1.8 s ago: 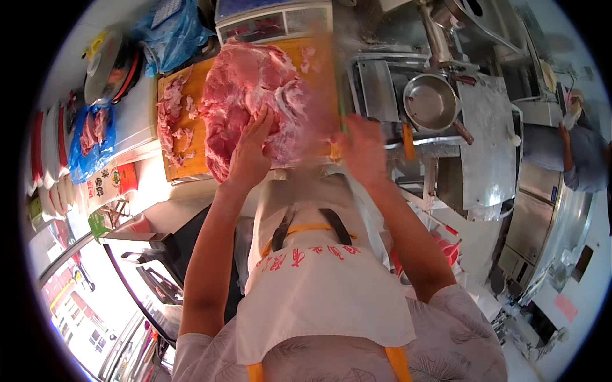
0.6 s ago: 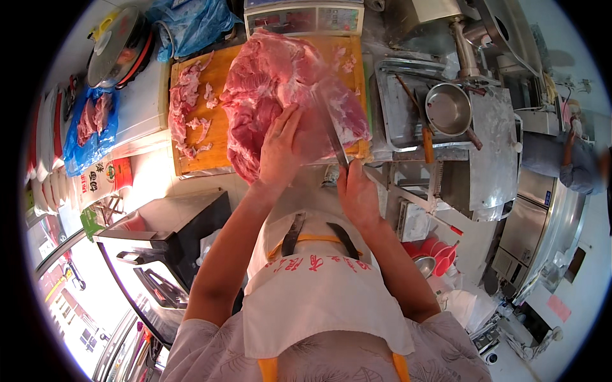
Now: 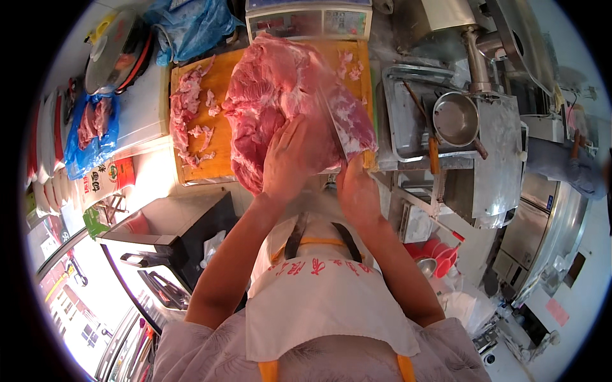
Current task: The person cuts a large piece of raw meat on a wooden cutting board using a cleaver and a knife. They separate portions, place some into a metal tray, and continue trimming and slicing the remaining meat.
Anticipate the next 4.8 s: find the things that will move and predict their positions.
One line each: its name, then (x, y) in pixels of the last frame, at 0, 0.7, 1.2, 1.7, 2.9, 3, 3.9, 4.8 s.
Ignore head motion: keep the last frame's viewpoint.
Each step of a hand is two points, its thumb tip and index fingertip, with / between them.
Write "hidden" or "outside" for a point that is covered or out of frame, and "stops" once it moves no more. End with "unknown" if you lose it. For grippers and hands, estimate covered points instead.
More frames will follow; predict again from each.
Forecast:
steel cleaver with dark handle: (335, 132) (314, 74) (305, 58) (309, 61) (337, 122) (339, 134) (322, 105) (361, 183)
left hand: (301, 148)/(310, 120) (297, 155)/(305, 124) (299, 151)/(308, 120) (302, 152)/(311, 120) (305, 148)/(316, 122) (302, 148)/(309, 121) (298, 150)/(303, 123) (324, 125)/(291, 111)
right hand: (340, 172)/(353, 159) (321, 114)/(335, 106) (307, 93)/(332, 77) (320, 95)/(330, 74) (346, 162)/(357, 148) (345, 170)/(356, 159) (342, 160)/(352, 140) (375, 223)/(384, 219)

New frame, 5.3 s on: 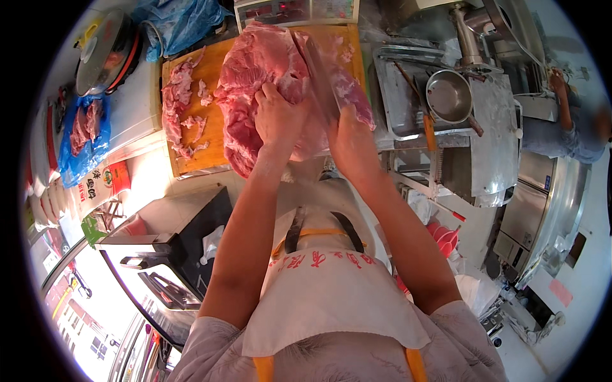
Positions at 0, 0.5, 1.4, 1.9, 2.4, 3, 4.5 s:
steel cleaver with dark handle: (320, 81) (302, 50) (312, 79) (334, 126) (403, 185) (432, 171) (342, 101)
long cut of pork with skin: (344, 88) (344, 88) (344, 88) (344, 88) (344, 102) (345, 101) (175, 203)
left hand: (308, 100)/(273, 90) (307, 101)/(274, 88) (307, 100)/(275, 89) (305, 100)/(272, 89) (323, 95)/(354, 82) (320, 99)/(350, 94) (137, 203)/(143, 162)
right hand: (334, 125)/(346, 115) (315, 84)/(324, 71) (327, 126)/(338, 111) (347, 169)/(359, 151) (400, 217)/(408, 219) (414, 206)/(421, 211) (351, 137)/(362, 126)

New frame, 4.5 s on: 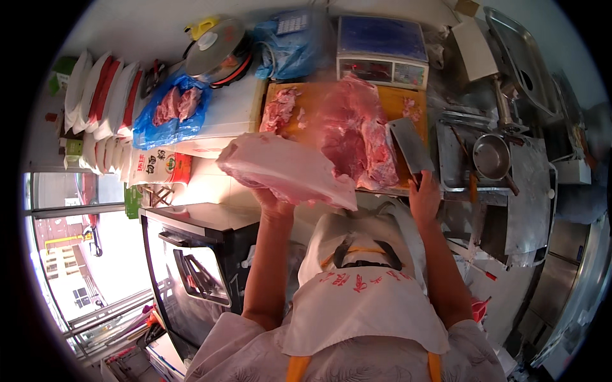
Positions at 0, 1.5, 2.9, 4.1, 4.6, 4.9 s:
long cut of pork with skin: (285, 172) (351, 130) (357, 152) (338, 162) (350, 147) (354, 148)
left hand: (239, 167)/(260, 140) (349, 140)/(355, 112) (301, 131)/(299, 98) (273, 122)/(280, 118) (295, 141)/(310, 102) (315, 124)/(316, 112)
right hand: (412, 182)/(422, 173) (381, 144)/(389, 151) (381, 186)/(381, 154) (386, 204)/(412, 163) (406, 163)/(395, 159) (402, 152)/(389, 167)

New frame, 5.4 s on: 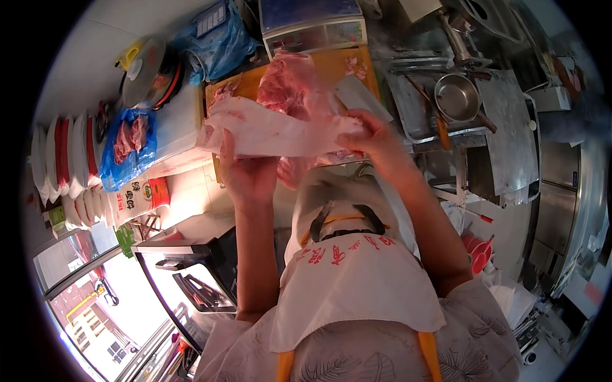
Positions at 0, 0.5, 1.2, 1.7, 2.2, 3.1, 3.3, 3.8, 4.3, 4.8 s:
steel cleaver with dark handle: (361, 98) (361, 98) (383, 117) (284, 124) (280, 132) (320, 136) (355, 129) (282, 136) (252, 145) (258, 143)
long cut of pork with skin: (277, 131) (301, 117) (301, 120) stops
left hand: (231, 134)/(240, 113) (266, 136)/(259, 131) (263, 147)/(261, 141) (275, 154)/(274, 147) (277, 151)/(278, 147) (275, 150)/(276, 149) (275, 150)/(276, 149) (280, 156)/(279, 148) stops
right hand: (339, 141)/(338, 121) (350, 106)/(355, 93) (400, 157)/(409, 141) (330, 171)/(341, 168) (327, 167)/(340, 161) (355, 170)/(366, 169) (373, 162)/(385, 161) (333, 171)/(346, 169) (310, 164)/(322, 159) (314, 160)/(326, 155)

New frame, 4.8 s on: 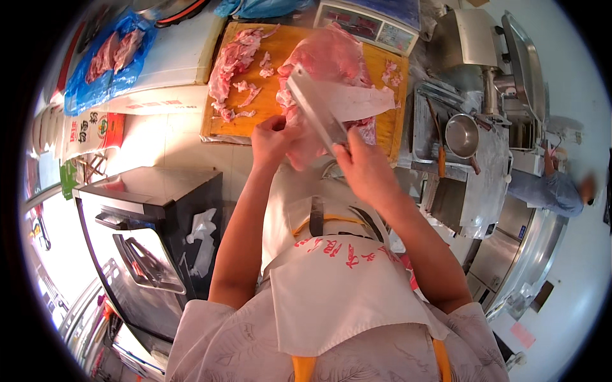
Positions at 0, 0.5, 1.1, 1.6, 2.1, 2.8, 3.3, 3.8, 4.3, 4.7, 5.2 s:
steel cleaver with dark handle: (315, 107) (392, 120) (425, 127) (398, 120) (398, 126) (441, 153) (421, 160) (418, 160) (421, 180) (439, 189) (440, 185)
long cut of pork with skin: (332, 105) (317, 106) (329, 105) (319, 99) (316, 95) (338, 94) (325, 95) stops
left hand: (295, 129)/(294, 122) (286, 129)/(282, 125) (341, 119)/(350, 82) (336, 111)/(334, 78) (329, 108)/(326, 78) (354, 116)/(359, 77) (440, 153)/(429, 153) (422, 145)/(417, 133) (405, 119)/(404, 115) (390, 137)/(387, 139) (387, 127)/(391, 125)
right hand: (345, 148)/(358, 147) (397, 159)/(404, 166) (426, 157)/(428, 165) (411, 155)/(407, 159) (400, 155)/(398, 163) (438, 188)/(436, 200) (428, 193)/(414, 198) (423, 201)/(414, 202) (426, 217)/(420, 218) (436, 221)/(429, 222) (436, 215)/(429, 217)

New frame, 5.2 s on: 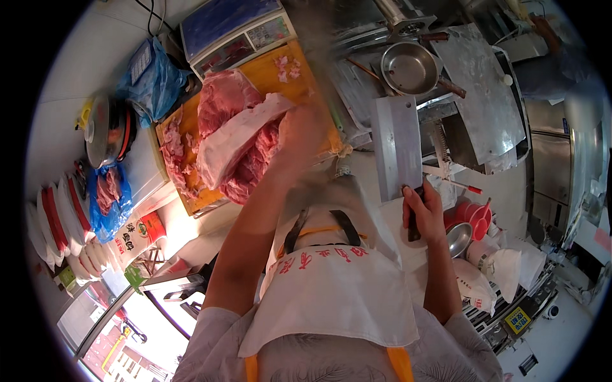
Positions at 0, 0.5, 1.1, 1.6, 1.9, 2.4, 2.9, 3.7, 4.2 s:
steel cleaver with dark handle: (398, 149) (375, 129) (348, 113) (311, 89) (301, 84) (289, 79) (287, 77) hidden hidden
long cut of pork with skin: (239, 137) (244, 131) (231, 143) (181, 186) (203, 237) (233, 301) (246, 308) (245, 342) (251, 348)
left hand: (311, 122)/(316, 116) (243, 146)/(227, 119) (233, 141)/(219, 128) (172, 205)/(170, 182) (181, 258)/(180, 240) (223, 324)/(212, 305) (241, 334)/(221, 319) (248, 358)/(235, 347) (254, 365)/(242, 350)
right hand: (406, 188)/(404, 192) (390, 172)/(396, 182) (366, 159)/(368, 165) (332, 117)/(337, 110) (321, 105)/(325, 92) (315, 108)/(313, 91) (313, 96)/(306, 81) (203, 291)/(199, 298) (205, 303)/(202, 313)

